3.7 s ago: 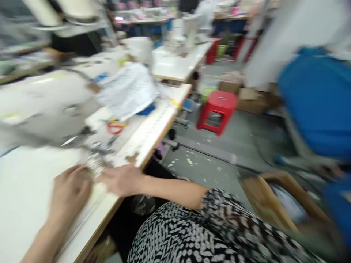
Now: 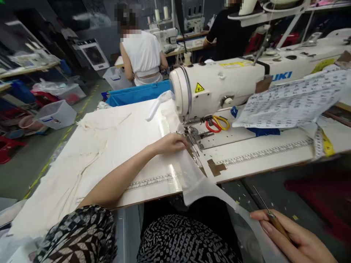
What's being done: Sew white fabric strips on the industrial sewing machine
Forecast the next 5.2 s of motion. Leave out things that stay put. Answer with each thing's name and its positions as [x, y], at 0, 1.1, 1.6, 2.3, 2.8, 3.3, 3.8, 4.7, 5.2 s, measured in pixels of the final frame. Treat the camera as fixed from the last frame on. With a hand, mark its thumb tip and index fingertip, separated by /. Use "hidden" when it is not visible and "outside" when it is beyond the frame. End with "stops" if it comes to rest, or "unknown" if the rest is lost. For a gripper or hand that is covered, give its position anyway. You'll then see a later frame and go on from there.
white fabric piece: [199, 184] [207, 184] [206, 178] [200, 167] [198, 159] [197, 154] [196, 150] [193, 158] [192, 159]
wooden-handled awl: [273, 217] [294, 244] [276, 229] [257, 215] [239, 197] [224, 183] [213, 171] [209, 174] [209, 179]
left hand: [182, 147]/[186, 147] [191, 154]/[186, 139] [191, 149]/[187, 136] [190, 150]/[190, 141] [189, 149]/[190, 141] [191, 149]/[190, 141] [189, 145]/[189, 140] [184, 144]/[186, 136] [187, 148]/[190, 140]
right hand: [255, 221]/[247, 218] [274, 233]/[261, 235] [260, 223]/[247, 224] [246, 211]/[234, 212] [232, 196]/[219, 195] [219, 183]/[209, 182] [210, 174]/[202, 171] [202, 174]/[196, 173] [204, 179]/[196, 177]

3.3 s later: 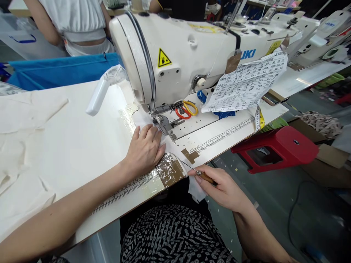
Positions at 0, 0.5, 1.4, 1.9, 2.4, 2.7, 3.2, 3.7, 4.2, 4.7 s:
white fabric piece: [171, 148] [170, 144] [168, 153] [167, 155] [165, 153] [167, 158] [164, 153] [165, 148] stops
wooden-handled awl: [201, 175] [190, 163] [186, 168] [187, 172] [180, 167] [187, 180] [175, 167] [169, 139] [167, 137] [166, 137]
left hand: [164, 143]/[162, 133] [161, 139]/[160, 132] [155, 138]/[157, 128] [159, 142]/[161, 132] [159, 141]/[160, 131] [156, 137]/[158, 131] [157, 128]/[154, 130] [156, 130]/[155, 129] [156, 129]/[155, 128] [154, 127]/[152, 129]
right hand: [197, 176]/[187, 177] [188, 168]/[179, 166] [180, 171]/[172, 169] [182, 175]/[173, 174] [175, 170]/[167, 168] [182, 186]/[169, 176] [182, 173]/[170, 168] [174, 144]/[169, 140] stops

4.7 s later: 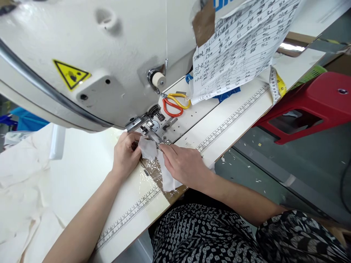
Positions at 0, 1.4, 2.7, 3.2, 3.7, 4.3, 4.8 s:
white fabric piece: [160, 159] [173, 168] [175, 187] [169, 183] [165, 178] [156, 173] [146, 166]
wooden-handled awl: [159, 147] [208, 205] [191, 169] [181, 163] [170, 156] [163, 160] [129, 207]
left hand: [143, 140]/[142, 142] [149, 155]/[154, 142] [139, 151]/[153, 141] [140, 151]/[149, 141] [141, 151]/[148, 139] [144, 150]/[148, 140] [144, 138]/[146, 141]
right hand: [166, 154]/[161, 148] [213, 207]/[199, 205] [182, 179]/[178, 176] [174, 171]/[169, 169] [168, 163]/[161, 161] [162, 166]/[156, 166] [142, 207]/[127, 207]

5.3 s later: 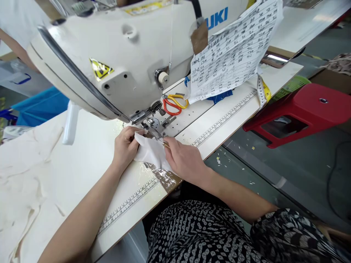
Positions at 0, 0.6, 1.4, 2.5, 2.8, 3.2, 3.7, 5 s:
white fabric piece: [151, 151] [151, 149] [152, 150] [152, 149] [152, 149] [153, 151] [166, 165] [169, 163]
wooden-handled awl: [165, 144] [160, 140] [159, 138] [159, 137] [158, 137] [159, 138] [186, 173] [177, 162]
left hand: [143, 132]/[145, 135] [142, 132]/[145, 134] [144, 134]/[145, 134] [142, 135]/[145, 134] [142, 133]/[142, 134] [139, 136]/[148, 135] [149, 144]/[153, 138] [155, 153]/[156, 137]
right hand: [167, 148]/[165, 140] [164, 145]/[160, 141] [164, 146]/[160, 141] [160, 146]/[158, 139] [160, 147]/[159, 141] [164, 144]/[159, 139] [192, 176]/[182, 176] [182, 166]/[174, 160]

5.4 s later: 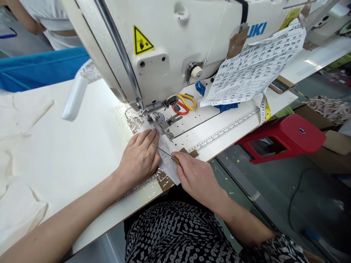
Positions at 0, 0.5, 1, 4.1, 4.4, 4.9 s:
white fabric piece: [167, 157] [159, 150] [154, 148] [115, 164] [106, 169] [102, 153]
wooden-handled awl: [174, 158] [166, 149] [191, 138] [196, 115] stops
small dark thread snips: hidden hidden hidden hidden [135, 165] [120, 188]
left hand: [158, 149]/[160, 134] [153, 141]/[154, 128] [146, 133]/[147, 124] [138, 187]/[115, 153] [119, 185]/[125, 171] [101, 135]/[102, 126]
right hand: [179, 163]/[171, 155] [170, 154]/[165, 148] [186, 142]/[183, 136] [162, 113]/[165, 110] [141, 170]/[144, 174] [123, 190]/[127, 193]

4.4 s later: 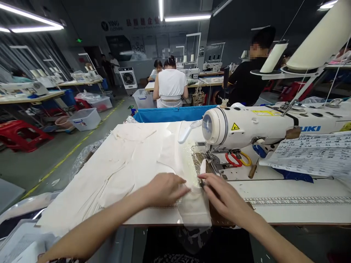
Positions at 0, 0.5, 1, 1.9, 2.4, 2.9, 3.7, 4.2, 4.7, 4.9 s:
white fabric piece: [181, 175] [177, 166] [176, 187] [165, 168] [166, 172] [165, 173] [167, 175] stops
small dark thread snips: [201, 182] [189, 191] [210, 206] [170, 167] [162, 153] [162, 154] [164, 157] stops
left hand: [188, 189]/[185, 186] [177, 155]/[177, 150] [166, 169]/[170, 161] [161, 169]/[163, 158] [159, 171]/[160, 160] stops
right hand: [205, 187]/[204, 192] [193, 193]/[191, 199] [212, 203]/[221, 212] [170, 168]/[175, 175] [164, 154]/[162, 155] [162, 155]/[161, 155] [166, 159]/[165, 159] [167, 158]/[165, 158] [165, 158]/[164, 158] [166, 160]/[165, 161]

